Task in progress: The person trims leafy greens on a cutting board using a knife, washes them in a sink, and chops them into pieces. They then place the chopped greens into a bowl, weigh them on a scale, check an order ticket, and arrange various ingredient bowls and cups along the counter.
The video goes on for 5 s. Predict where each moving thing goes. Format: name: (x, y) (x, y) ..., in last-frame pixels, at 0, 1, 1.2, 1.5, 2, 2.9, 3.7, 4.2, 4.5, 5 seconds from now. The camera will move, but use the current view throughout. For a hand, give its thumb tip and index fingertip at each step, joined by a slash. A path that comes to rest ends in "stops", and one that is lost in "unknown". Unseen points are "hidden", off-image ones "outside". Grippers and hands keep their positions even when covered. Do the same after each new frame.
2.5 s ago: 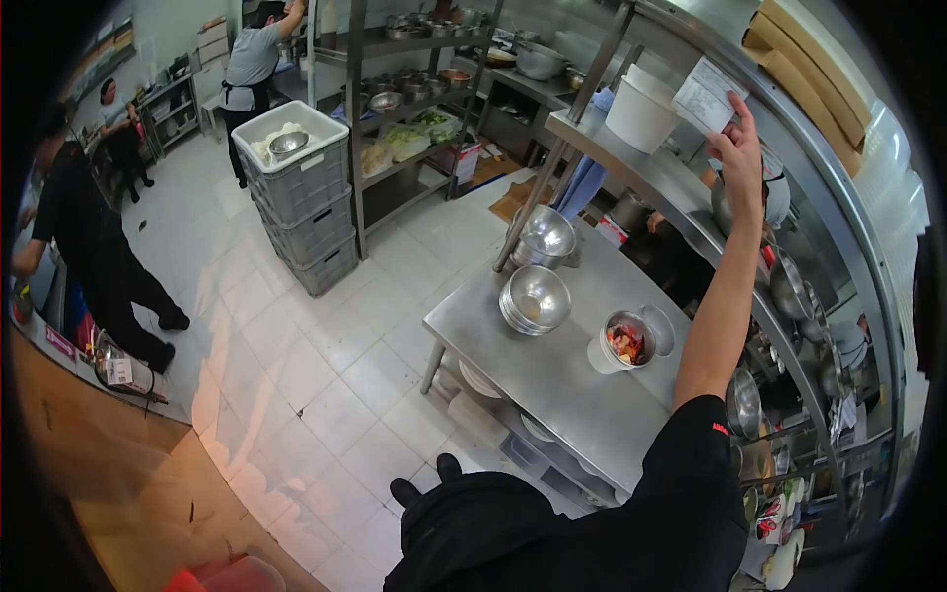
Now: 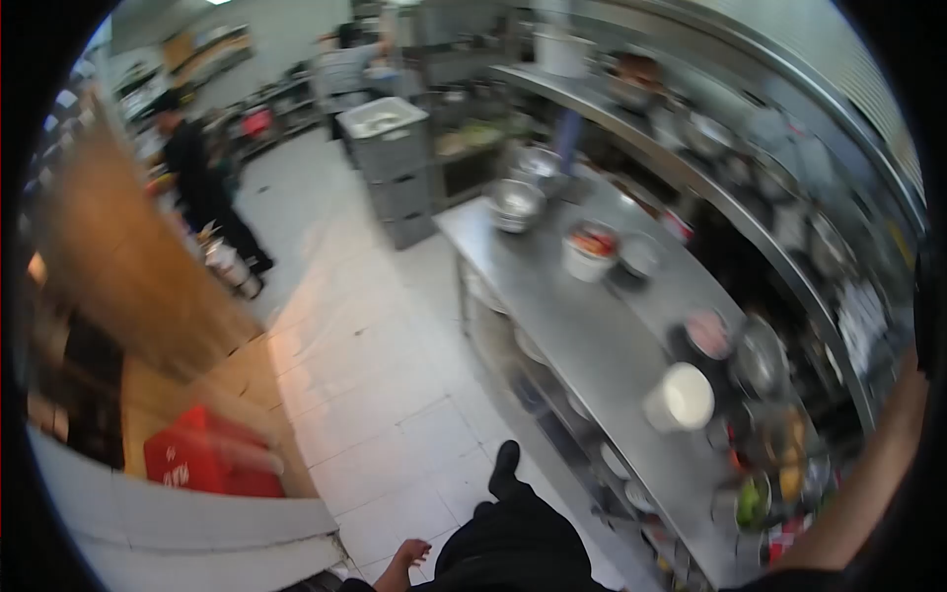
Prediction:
white paper cup: hidden (772, 578) (792, 521) stops
white paper cup: hidden (800, 541) (800, 541) (802, 541) (794, 576) (796, 567) hidden hidden hidden (793, 568)
left hand: (431, 550)/(433, 553) (567, 564)/(562, 560) (569, 588)/(564, 585) outside/(550, 591) (548, 585)/(545, 582) (536, 591)/(536, 588) unknown

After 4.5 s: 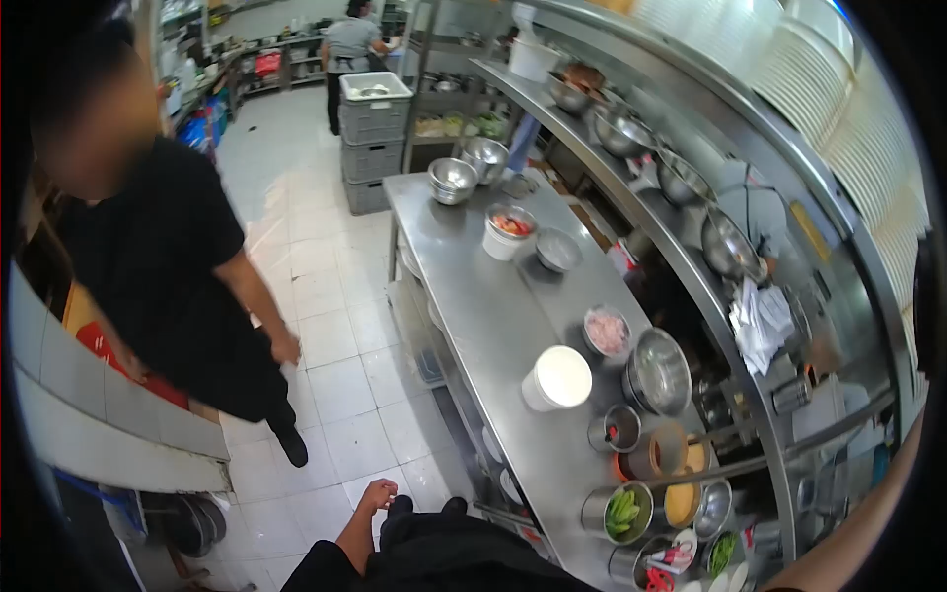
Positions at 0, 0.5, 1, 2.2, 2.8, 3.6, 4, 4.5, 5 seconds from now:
white paper cup: hidden hidden hidden (665, 577) (671, 586) (719, 542) (730, 529) stops
steel bowl of green stalks: (721, 552) (721, 552) (721, 552) (721, 552) (706, 561) (716, 576) (716, 576) (711, 587) (712, 575)

